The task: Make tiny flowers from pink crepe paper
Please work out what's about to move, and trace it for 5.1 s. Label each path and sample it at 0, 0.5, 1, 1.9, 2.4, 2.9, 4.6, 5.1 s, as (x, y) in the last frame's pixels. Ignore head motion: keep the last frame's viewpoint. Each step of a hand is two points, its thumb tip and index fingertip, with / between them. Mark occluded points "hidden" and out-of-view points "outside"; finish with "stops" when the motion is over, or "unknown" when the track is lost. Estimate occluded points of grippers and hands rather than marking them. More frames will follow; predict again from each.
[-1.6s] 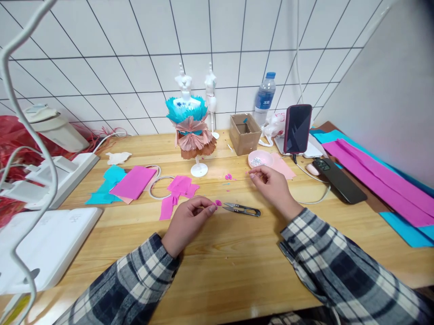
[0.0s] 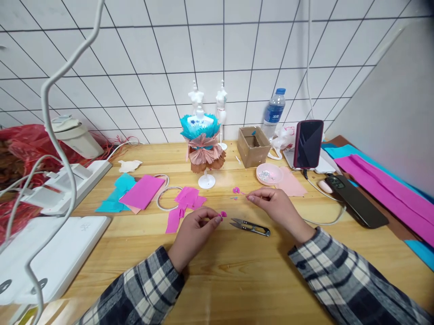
tiny pink paper flower: (224, 214) (226, 215) (223, 217) (238, 214) (244, 201) stops
turquoise crepe paper sheet: (117, 194) (117, 194) (117, 194) (117, 194) (117, 194) (117, 194) (124, 189) (93, 183)
folded magenta crepe paper sheet: (142, 192) (142, 192) (142, 192) (142, 192) (142, 192) (146, 186) (152, 189) (152, 189)
pink dish of beads: (269, 174) (269, 174) (269, 174) (269, 174) (269, 174) (268, 172) (262, 180) (262, 180)
left hand: (223, 218)/(221, 221) (225, 219)/(224, 222) (221, 220)/(221, 224) (217, 224)/(220, 224) (191, 209)/(193, 209) (152, 199)/(145, 193) (127, 190)/(118, 188) (133, 178)/(137, 185)
right hand: (250, 196)/(248, 198) (244, 194)/(235, 189) (254, 200)/(242, 198) (244, 212)/(242, 217) (256, 202)/(265, 212) (273, 185)/(271, 182) (247, 221)/(244, 215) (244, 228)/(246, 224)

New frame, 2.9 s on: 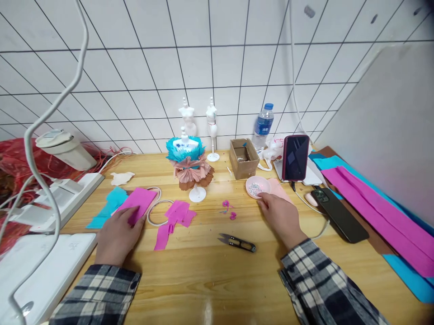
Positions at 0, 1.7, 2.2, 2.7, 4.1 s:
black thread snips: (237, 243) (233, 241) (235, 241) (238, 242) (248, 228)
turquoise crepe paper sheet: (110, 206) (117, 204) (84, 203) hidden (234, 242)
pink dish of beads: (257, 187) (251, 195) stops
left hand: (144, 215)/(138, 208) (118, 206)/(110, 204) (123, 198)/(127, 204) unknown
right hand: (262, 201)/(260, 197) (235, 239)/(232, 232) (233, 245)/(235, 241) (224, 243)/(221, 237) (236, 234)/(241, 234)

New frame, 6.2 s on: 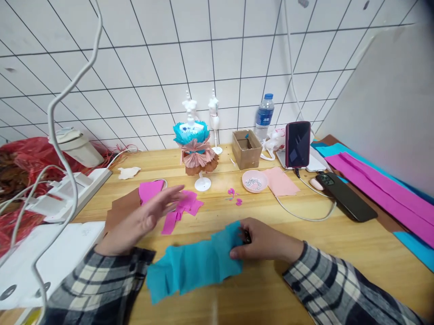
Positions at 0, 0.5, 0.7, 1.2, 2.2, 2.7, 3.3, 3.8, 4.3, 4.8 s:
black thread snips: (245, 235) (248, 218) (241, 237) (239, 237) (244, 217) (231, 225) (235, 213) (233, 226) (229, 224) (225, 226)
turquoise crepe paper sheet: (197, 263) (209, 258) (206, 264) (204, 275) (202, 262) (201, 264) (199, 259) (190, 254) (200, 262) (200, 263)
left hand: (182, 241)/(199, 198) (223, 256)/(221, 246) (217, 278)/(219, 208) (226, 266)/(227, 252) (216, 224)/(218, 225) (218, 225)/(219, 228) (203, 209)/(208, 210) (189, 199)/(195, 191) (215, 223)/(214, 231) (216, 226)/(209, 237)
right hand: (231, 258)/(237, 250) (232, 233)/(244, 228) (228, 247)/(239, 244) (227, 245)/(228, 243) (236, 217)/(233, 219) (232, 226)/(234, 237) (237, 215)/(234, 225) (224, 237)/(223, 236) (230, 226)/(233, 234) (231, 225)/(234, 235)

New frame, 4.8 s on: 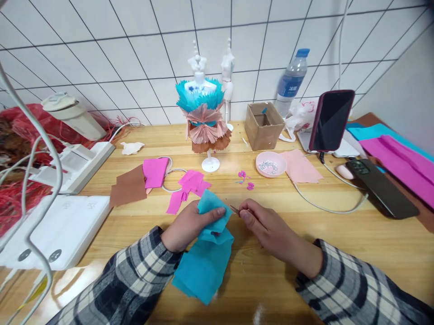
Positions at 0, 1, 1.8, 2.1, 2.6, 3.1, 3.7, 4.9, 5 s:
left hand: (225, 210)/(217, 221) (228, 210)/(221, 219) (227, 210)/(218, 220) (226, 209)/(218, 219) (230, 211)/(221, 220) (231, 210)/(218, 220) (231, 211)/(229, 217) (232, 212)/(226, 223) (232, 212)/(227, 222)

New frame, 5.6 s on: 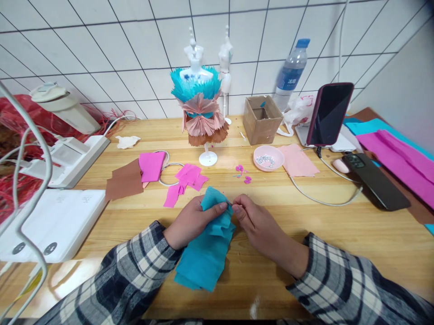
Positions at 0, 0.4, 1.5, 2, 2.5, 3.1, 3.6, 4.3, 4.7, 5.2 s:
left hand: (230, 205)/(224, 214) (226, 201)/(223, 213) (229, 203)/(229, 206) (225, 201)/(228, 205) (229, 204)/(227, 212) (226, 201)/(228, 206) (229, 205)/(231, 212) (228, 202)/(229, 206) (227, 201)/(228, 204) (230, 204)/(232, 207)

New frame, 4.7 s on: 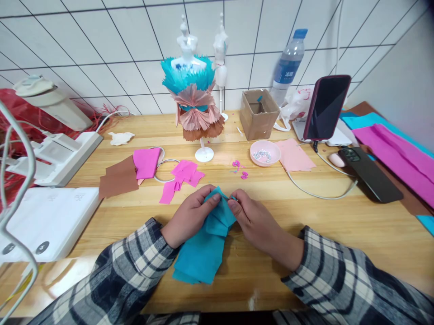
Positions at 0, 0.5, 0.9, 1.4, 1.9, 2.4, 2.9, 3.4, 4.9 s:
black thread snips: (229, 198) (231, 197) (230, 197) (228, 198) (226, 195) (242, 194) (246, 197) (248, 198) (248, 208)
turquoise crepe paper sheet: (205, 236) (205, 237) (205, 238) (206, 238) (205, 239) (201, 243) (198, 242) (128, 169) (120, 175)
tiny turquoise paper cutout: hidden hidden hidden hidden hidden (232, 195) (235, 196) (236, 196) (230, 208)
left hand: (223, 196)/(223, 200) (226, 200)/(228, 203) (225, 200)/(228, 202) (224, 199)/(225, 206) (226, 202)/(226, 210) (213, 218)/(217, 235) (202, 224)/(203, 221) (126, 159)/(104, 145) (223, 214)/(223, 214)
right hand: (229, 202)/(234, 209) (230, 202)/(233, 209) (230, 201)/(232, 208) (229, 201)/(233, 209) (231, 200)/(232, 208) (237, 198)/(239, 185) (239, 196)/(245, 189) (239, 197)/(248, 198) (226, 217)/(221, 198)

